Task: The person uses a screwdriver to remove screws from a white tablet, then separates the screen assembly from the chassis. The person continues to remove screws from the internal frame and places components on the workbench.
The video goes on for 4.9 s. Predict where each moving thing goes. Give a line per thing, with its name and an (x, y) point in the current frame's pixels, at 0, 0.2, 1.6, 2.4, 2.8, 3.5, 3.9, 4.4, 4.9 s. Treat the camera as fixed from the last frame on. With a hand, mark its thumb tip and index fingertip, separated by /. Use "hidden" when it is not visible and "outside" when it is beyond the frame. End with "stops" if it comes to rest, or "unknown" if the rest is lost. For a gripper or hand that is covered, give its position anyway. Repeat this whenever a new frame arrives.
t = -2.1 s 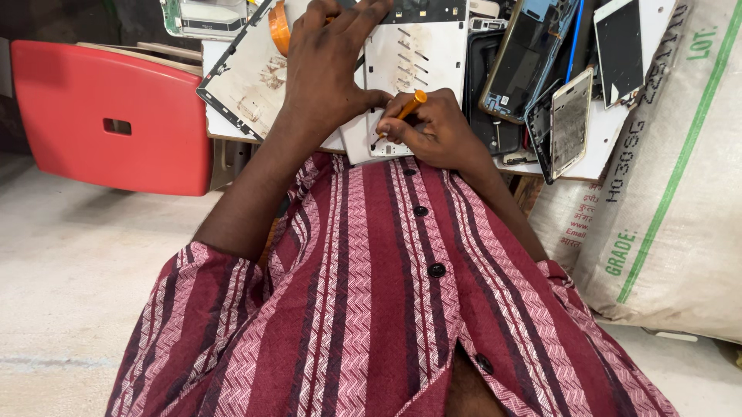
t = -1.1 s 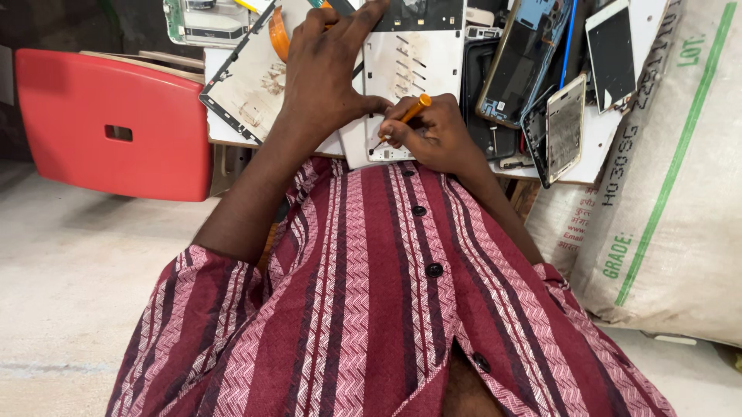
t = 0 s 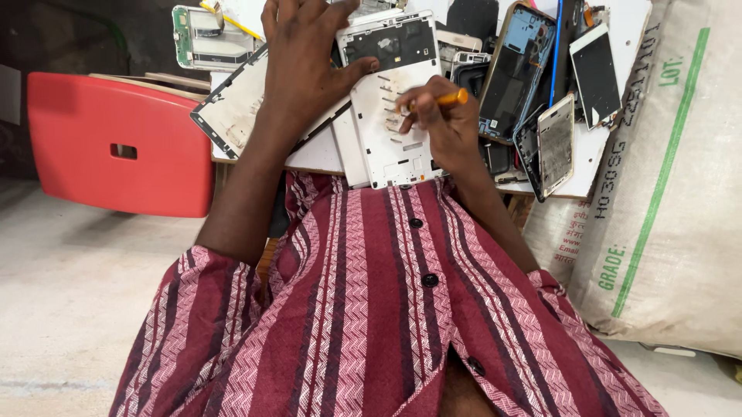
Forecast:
orange screwdriver: (438, 101) (430, 68) (419, 61) (430, 58) (435, 60) (445, 53) (456, 18) (452, 9) (458, 31)
left hand: (370, 65)/(354, 6) (372, 61)/(353, 20) (372, 63)/(349, 22) (372, 63)/(347, 23) (372, 64)/(347, 23) (370, 65)/(344, 24) (367, 64)/(342, 26) (367, 71)/(343, 32) (368, 73)/(339, 35)
right hand: (424, 96)/(402, 98) (412, 65)/(409, 41) (404, 58)/(405, 29) (416, 54)/(417, 28) (422, 50)/(423, 26) (430, 41)/(434, 20) (442, 12)/(441, 20) (436, 1)/(436, 19) (442, 28)/(438, 22)

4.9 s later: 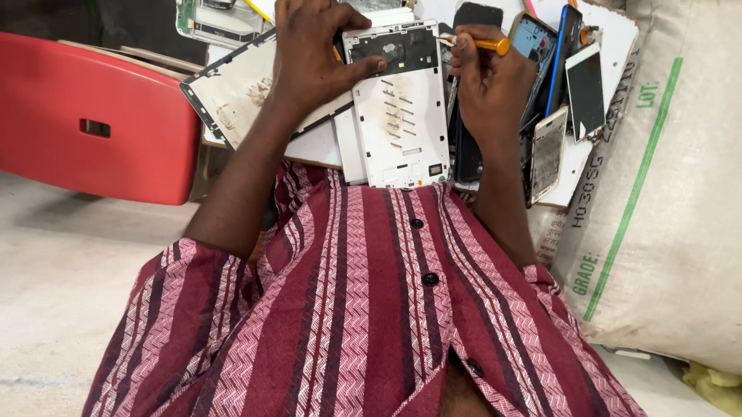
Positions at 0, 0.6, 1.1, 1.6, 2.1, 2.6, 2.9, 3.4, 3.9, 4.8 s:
orange screwdriver: (478, 43) (474, 46) (474, 47) (477, 48) (475, 49) (462, 58) (458, 64) (466, 57) (471, 45) (469, 49)
right hand: (464, 37)/(458, 32) (461, 39)/(456, 30) (463, 39)/(456, 30) (465, 40)/(458, 34) (462, 43)/(455, 37) (447, 48)/(448, 41) (441, 49)/(443, 39) (448, 44)/(447, 40) stops

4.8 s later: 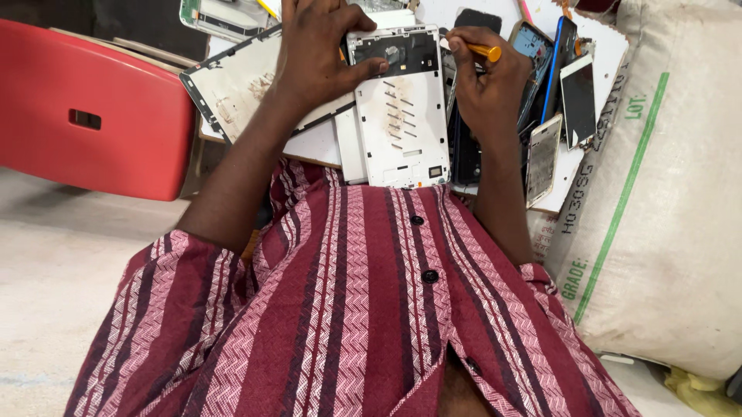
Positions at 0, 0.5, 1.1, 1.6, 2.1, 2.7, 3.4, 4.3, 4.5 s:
orange screwdriver: (473, 47) (472, 49) (474, 62) (473, 95) (472, 70) (477, 86) (474, 95) (469, 98) (471, 104)
right hand: (454, 36)/(454, 33) (455, 45)/(454, 43) (455, 52)/(455, 52) (454, 85)/(457, 81) (452, 64)/(455, 60) (453, 74)/(456, 66) (449, 82)/(454, 76) (447, 86)/(450, 81) (446, 86)/(449, 80)

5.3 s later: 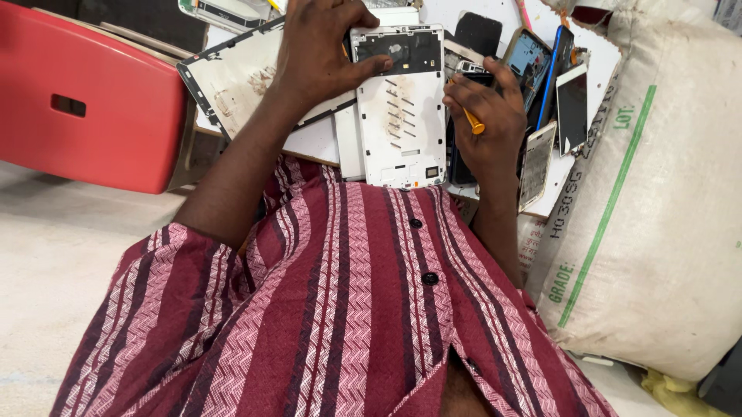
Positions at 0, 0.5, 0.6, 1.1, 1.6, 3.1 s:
orange screwdriver: (467, 114) (458, 103) (459, 107) (462, 93) (457, 102) (445, 79)
right hand: (443, 95)/(448, 87) (442, 87)/(444, 79) (441, 89)/(444, 82) (442, 78)/(445, 76) (442, 85)/(444, 78) (429, 65)/(429, 54)

